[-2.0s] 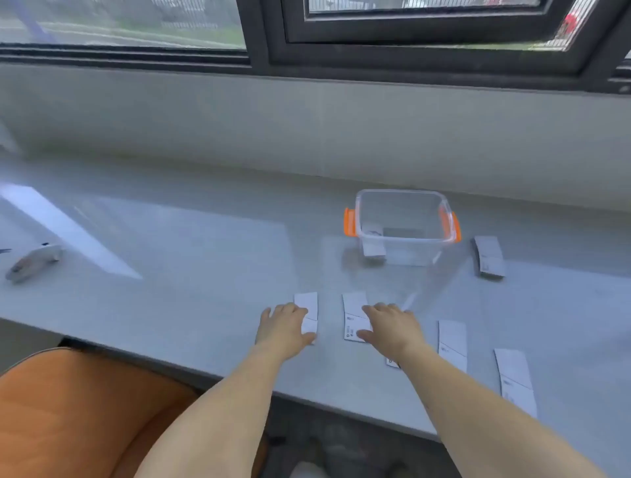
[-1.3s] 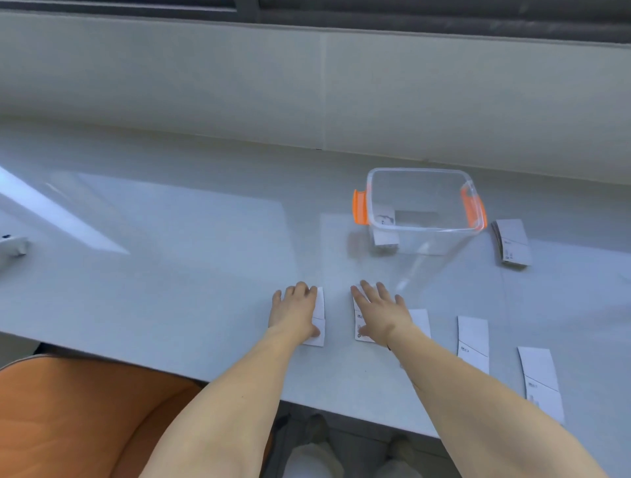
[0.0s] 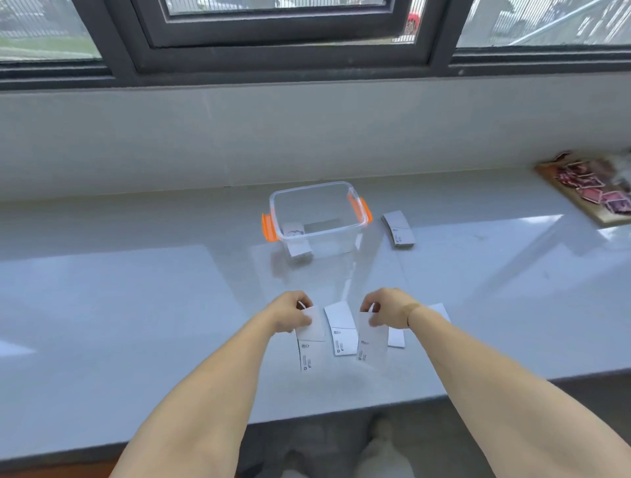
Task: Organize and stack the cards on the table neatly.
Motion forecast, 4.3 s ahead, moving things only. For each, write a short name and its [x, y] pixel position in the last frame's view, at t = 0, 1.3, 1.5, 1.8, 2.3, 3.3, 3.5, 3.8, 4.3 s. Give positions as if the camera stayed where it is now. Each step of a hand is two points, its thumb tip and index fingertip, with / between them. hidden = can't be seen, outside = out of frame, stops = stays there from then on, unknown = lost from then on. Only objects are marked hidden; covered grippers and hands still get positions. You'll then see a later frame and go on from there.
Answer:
white card stack: [312, 338] [346, 331] [347, 331] [345, 329] [349, 327] [448, 335] [444, 336] [447, 339] [465, 322]
white card: [372, 337] [393, 324] [391, 328] [394, 329] [414, 330] [492, 329] [491, 328] [489, 329] [491, 320]
white card: [396, 335] [396, 335] [396, 335] [384, 327] [404, 330] hidden hidden hidden hidden
white card: [439, 313] [439, 313] [439, 313] [439, 313] [439, 313] [439, 313] [439, 313] [454, 349] hidden
left hand: [304, 319]/[311, 313] [340, 324]/[338, 299] [337, 323]/[336, 301] [333, 317]/[334, 302] [337, 307]/[347, 299] [432, 315]/[433, 304] [431, 317]/[423, 299] [428, 321]/[423, 311] [452, 302]/[450, 291]
right hand: [374, 321]/[363, 313] [390, 320]/[383, 295] [388, 326]/[384, 296] [391, 328]/[389, 298] [424, 315]/[410, 299] [497, 308]/[474, 301] [494, 309]/[472, 300] [492, 313]/[471, 301] [483, 303]/[465, 297]

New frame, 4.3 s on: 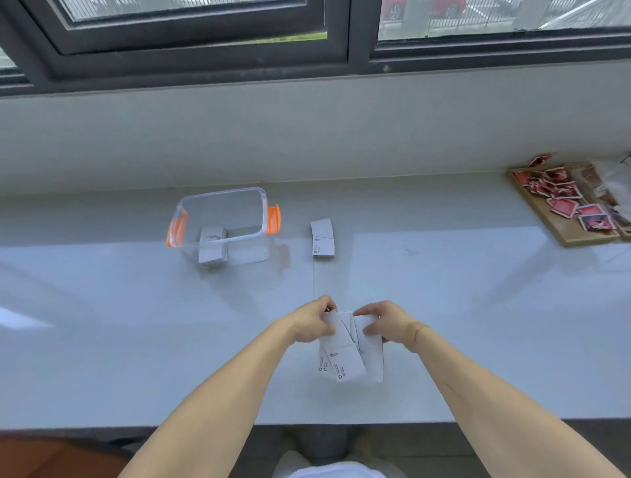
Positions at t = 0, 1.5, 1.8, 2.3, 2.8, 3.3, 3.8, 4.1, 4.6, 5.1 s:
white card stack: [342, 348] [251, 314] [235, 320] [245, 326] [247, 331] [244, 331] [245, 331] [252, 331] [264, 334] [262, 334]
left hand: [331, 325]/[336, 312] [237, 322]/[236, 312] [221, 328]/[224, 313] [231, 328]/[236, 318] [232, 342]/[237, 312] [211, 356]/[207, 314] [227, 348]/[225, 308] [241, 348]/[245, 308] [237, 351]/[247, 316] [229, 357]/[245, 314]
right hand: [365, 329]/[351, 320] [270, 319]/[269, 310] [254, 324]/[252, 314] [256, 330]/[257, 319] [263, 344]/[264, 336] [259, 337]/[261, 332] [259, 336]/[262, 330] [258, 336]/[260, 330] [272, 366]/[303, 322] [264, 358]/[294, 322]

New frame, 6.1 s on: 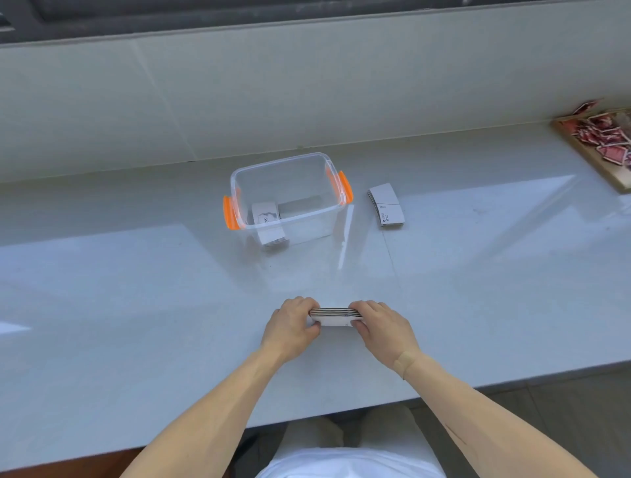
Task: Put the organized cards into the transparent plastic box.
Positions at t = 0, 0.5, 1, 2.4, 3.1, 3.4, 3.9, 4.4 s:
white card stack: [335, 316] [397, 257] [423, 221] [389, 202] [410, 223] [395, 277] [330, 320] [326, 323]
left hand: [316, 320]/[317, 311] [390, 260]/[383, 254] [415, 224]/[409, 221] [379, 206]/[382, 208] [406, 242]/[378, 216] [391, 288]/[386, 270] [315, 332]/[314, 313] [317, 346]/[311, 302]
right hand: [355, 318]/[351, 307] [409, 264]/[402, 263] [438, 220]/[431, 220] [393, 207]/[395, 205] [427, 238]/[413, 219] [418, 278]/[396, 264] [346, 332]/[333, 312] [339, 336]/[334, 312]

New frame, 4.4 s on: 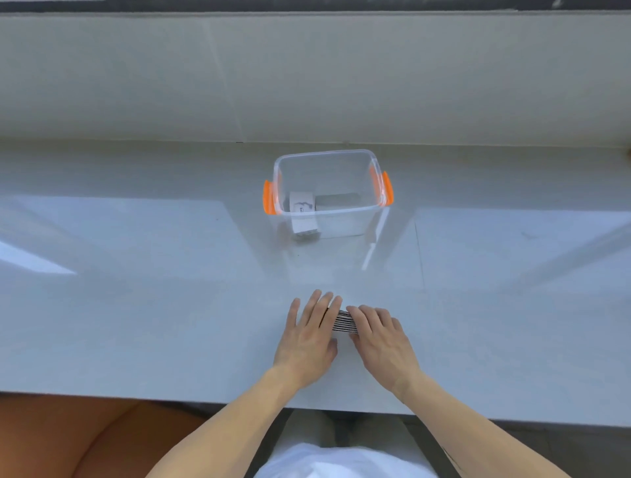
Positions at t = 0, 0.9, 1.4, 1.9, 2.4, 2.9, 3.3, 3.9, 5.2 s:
white card stack: [344, 321] [340, 318] [341, 318] [364, 319] [364, 320] [363, 319] [349, 317] [346, 291] [346, 187]
left hand: [332, 342]/[333, 297] [326, 337]/[309, 293] [337, 340]/[323, 289] [338, 328]/[342, 294] [330, 332]/[339, 296] [330, 325]/[342, 291] [321, 327]/[330, 307] [323, 295]/[323, 278] [344, 188]/[342, 186]
right hand: [355, 336]/[354, 312] [355, 336]/[357, 310] [355, 333]/[356, 310] [392, 339]/[420, 297] [374, 353]/[397, 313] [361, 341]/[374, 302] [360, 331]/[360, 311] [350, 310]/[352, 296] [376, 180]/[377, 156]

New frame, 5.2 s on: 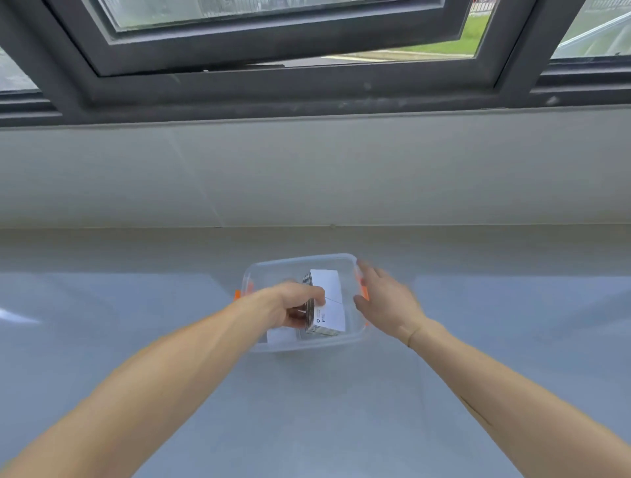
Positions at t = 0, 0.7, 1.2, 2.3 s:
white card stack: [325, 302] [335, 311] stops
left hand: [322, 305]/[321, 299] [330, 316]/[330, 310] [327, 315]/[326, 314] [332, 311]/[326, 310]

